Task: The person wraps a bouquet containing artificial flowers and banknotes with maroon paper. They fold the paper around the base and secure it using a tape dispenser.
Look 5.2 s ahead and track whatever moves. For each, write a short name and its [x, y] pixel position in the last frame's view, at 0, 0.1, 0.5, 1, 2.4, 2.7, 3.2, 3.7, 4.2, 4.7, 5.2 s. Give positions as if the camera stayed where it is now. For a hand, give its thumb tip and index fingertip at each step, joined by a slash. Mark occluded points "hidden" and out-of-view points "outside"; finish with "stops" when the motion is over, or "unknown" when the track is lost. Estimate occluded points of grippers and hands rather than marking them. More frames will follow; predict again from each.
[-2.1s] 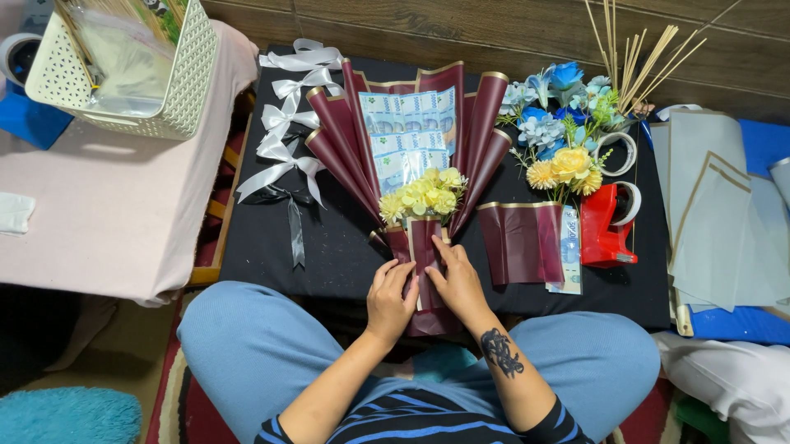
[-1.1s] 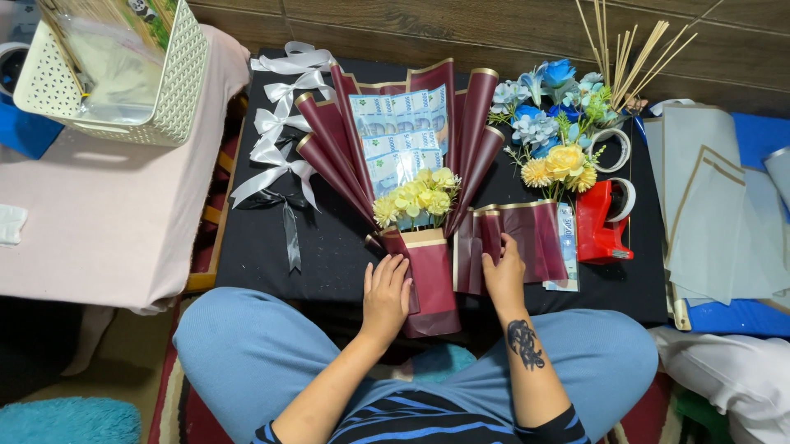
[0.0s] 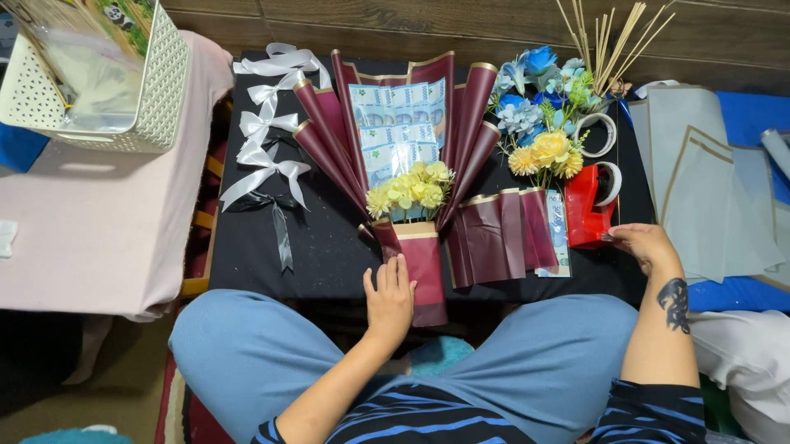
strip of clear tape: hidden hidden hidden hidden hidden hidden [611, 249] [593, 260] [500, 235] [400, 250] [406, 245]
left hand: [414, 281]/[401, 256] [413, 280]/[401, 257] [411, 282]/[404, 259] [413, 283]/[405, 258] [413, 279]/[403, 261] [413, 279]/[403, 261] [413, 281]/[403, 261] [414, 279]/[405, 260] stops
right hand: [608, 230]/[610, 230] [610, 229]/[610, 229] [614, 239]/[613, 243] [612, 244]/[620, 242] [619, 230]/[619, 226] [615, 244]/[614, 244] [616, 243]/[608, 256] [591, 249]/[593, 259] [503, 237]/[507, 238] [400, 253]/[408, 252] [404, 247]/[412, 247]

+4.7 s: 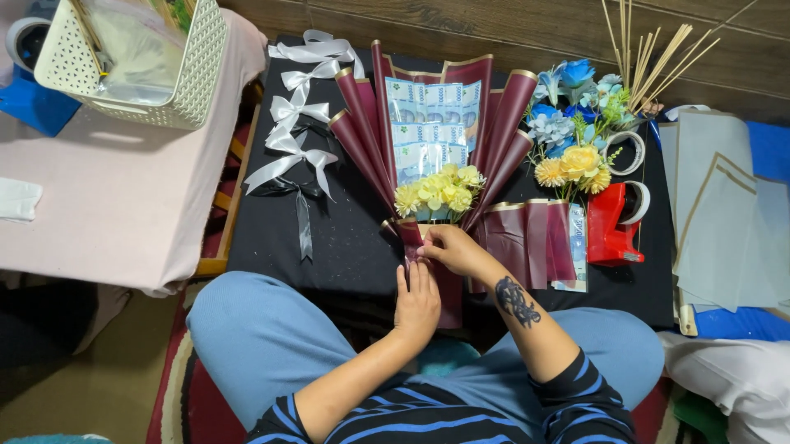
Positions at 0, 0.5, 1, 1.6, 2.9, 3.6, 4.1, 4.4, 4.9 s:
pleated maroon paper with gold edge: [501, 238] [501, 238] [501, 238] [501, 238] [501, 238] [501, 238] [501, 238] [502, 247] [530, 245]
left hand: [429, 288]/[427, 270] [433, 288]/[427, 264] [433, 289]/[430, 269] [434, 290]/[430, 268] [429, 286]/[428, 260] [430, 283]/[427, 259] [431, 283]/[430, 259] [434, 287]/[431, 252] [439, 278]/[430, 250]
right hand: [419, 253]/[427, 252] [425, 248]/[432, 248] [420, 252]/[429, 251] [423, 249]/[434, 251] [423, 245]/[435, 249] [438, 239]/[454, 236] [529, 248]/[545, 247] [514, 251]/[523, 248] [535, 250]/[545, 230]

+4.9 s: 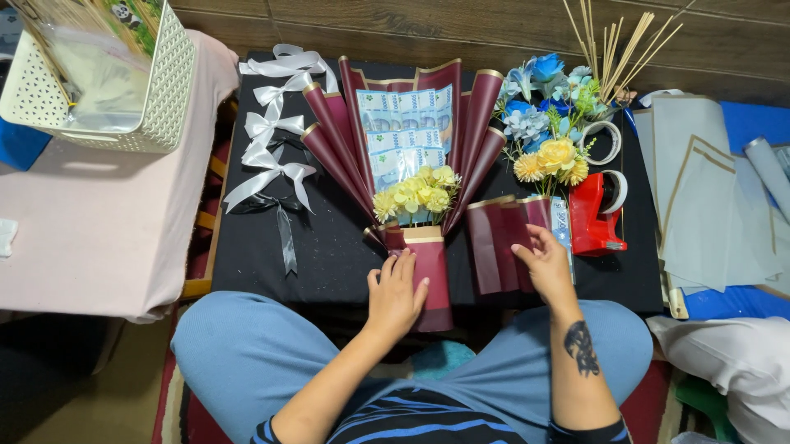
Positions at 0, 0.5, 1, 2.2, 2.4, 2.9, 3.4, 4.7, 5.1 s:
pleated maroon paper with gold edge: [507, 244] [429, 265] [427, 261] [426, 262] stops
left hand: [425, 282]/[414, 255] [418, 263]/[417, 262] [419, 266]/[411, 274] [412, 263]/[405, 265] [410, 262]/[404, 266] [402, 269]/[399, 261] [420, 262]/[405, 271] [413, 276]/[407, 257] [416, 274]/[407, 254]
right hand: [519, 247]/[528, 226] [442, 267]/[447, 250] [443, 260]/[441, 247] [441, 259]/[442, 240] [439, 258]/[440, 240] [432, 261]/[431, 238] [432, 262]/[429, 236] [429, 264]/[424, 247] [430, 273]/[431, 242]

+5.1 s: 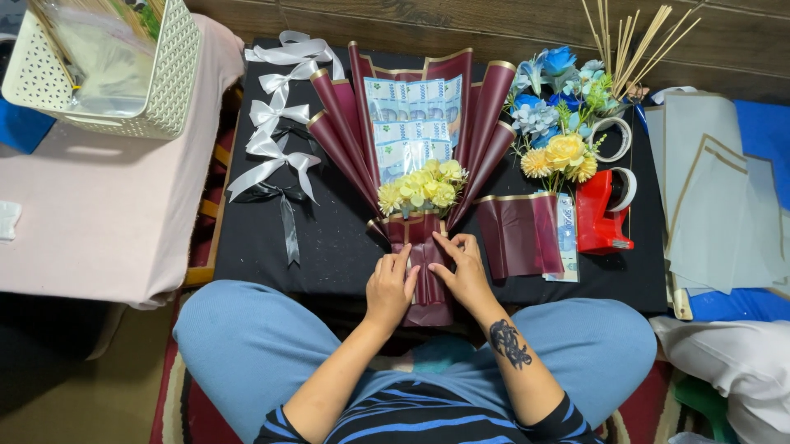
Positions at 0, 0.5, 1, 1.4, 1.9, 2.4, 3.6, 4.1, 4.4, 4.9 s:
left hand: [418, 268]/[409, 248] [418, 265]/[414, 242] [416, 266]/[412, 244] [414, 264]/[412, 244] [412, 266]/[413, 253] [414, 268]/[413, 257] [417, 267]/[419, 246] [414, 267]/[418, 247] [416, 269]/[421, 248] [423, 273]/[426, 250]
right hand: [432, 268]/[434, 236] [429, 268]/[429, 244] [439, 253]/[449, 240] [439, 255]/[442, 246] [434, 259]/[437, 243] [438, 255]/[433, 233] [430, 264]/[433, 239] stops

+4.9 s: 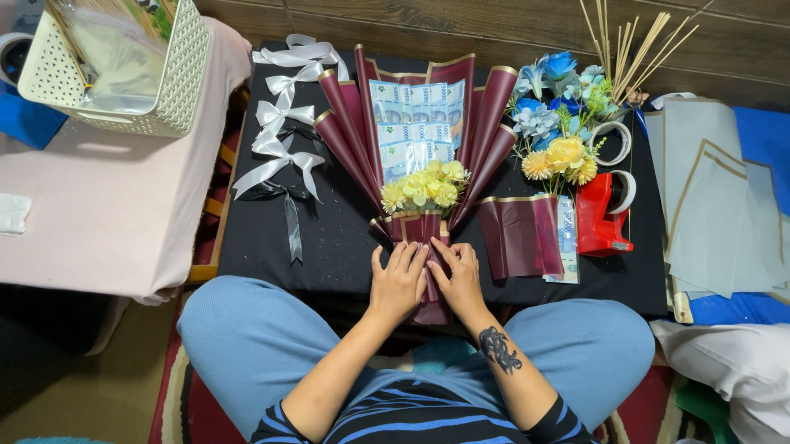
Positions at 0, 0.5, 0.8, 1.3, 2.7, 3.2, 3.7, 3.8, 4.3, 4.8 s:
left hand: [423, 271]/[426, 248] [416, 276]/[422, 248] [419, 276]/[423, 247] [419, 274]/[427, 251] [436, 289]/[426, 256] [432, 284]/[426, 253] [433, 291]/[427, 259] stops
right hand: [430, 265]/[432, 240] [433, 265]/[430, 241] [432, 265]/[430, 240] [431, 266]/[431, 242] [495, 243]/[494, 229] [621, 238]/[620, 238] [621, 246]/[624, 248] [615, 254]/[619, 256] [609, 253]/[612, 252] [609, 252]/[616, 250]

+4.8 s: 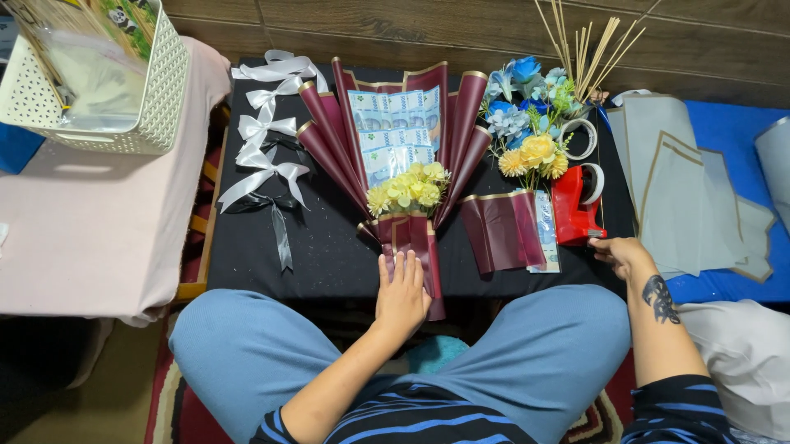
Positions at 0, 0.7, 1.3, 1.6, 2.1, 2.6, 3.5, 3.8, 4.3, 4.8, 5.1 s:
strip of clear tape: hidden hidden [579, 247] [567, 233] [415, 243] [412, 243] [415, 243] stops
right hand: [589, 240]/[595, 238] [585, 237]/[598, 241] [576, 246]/[582, 250] [566, 231]/[567, 226] [419, 247]/[415, 244] [418, 245]/[416, 243] [417, 245]/[415, 229] [418, 244]/[421, 230] [416, 244]/[420, 228] [417, 244]/[423, 226] [420, 244]/[438, 225]

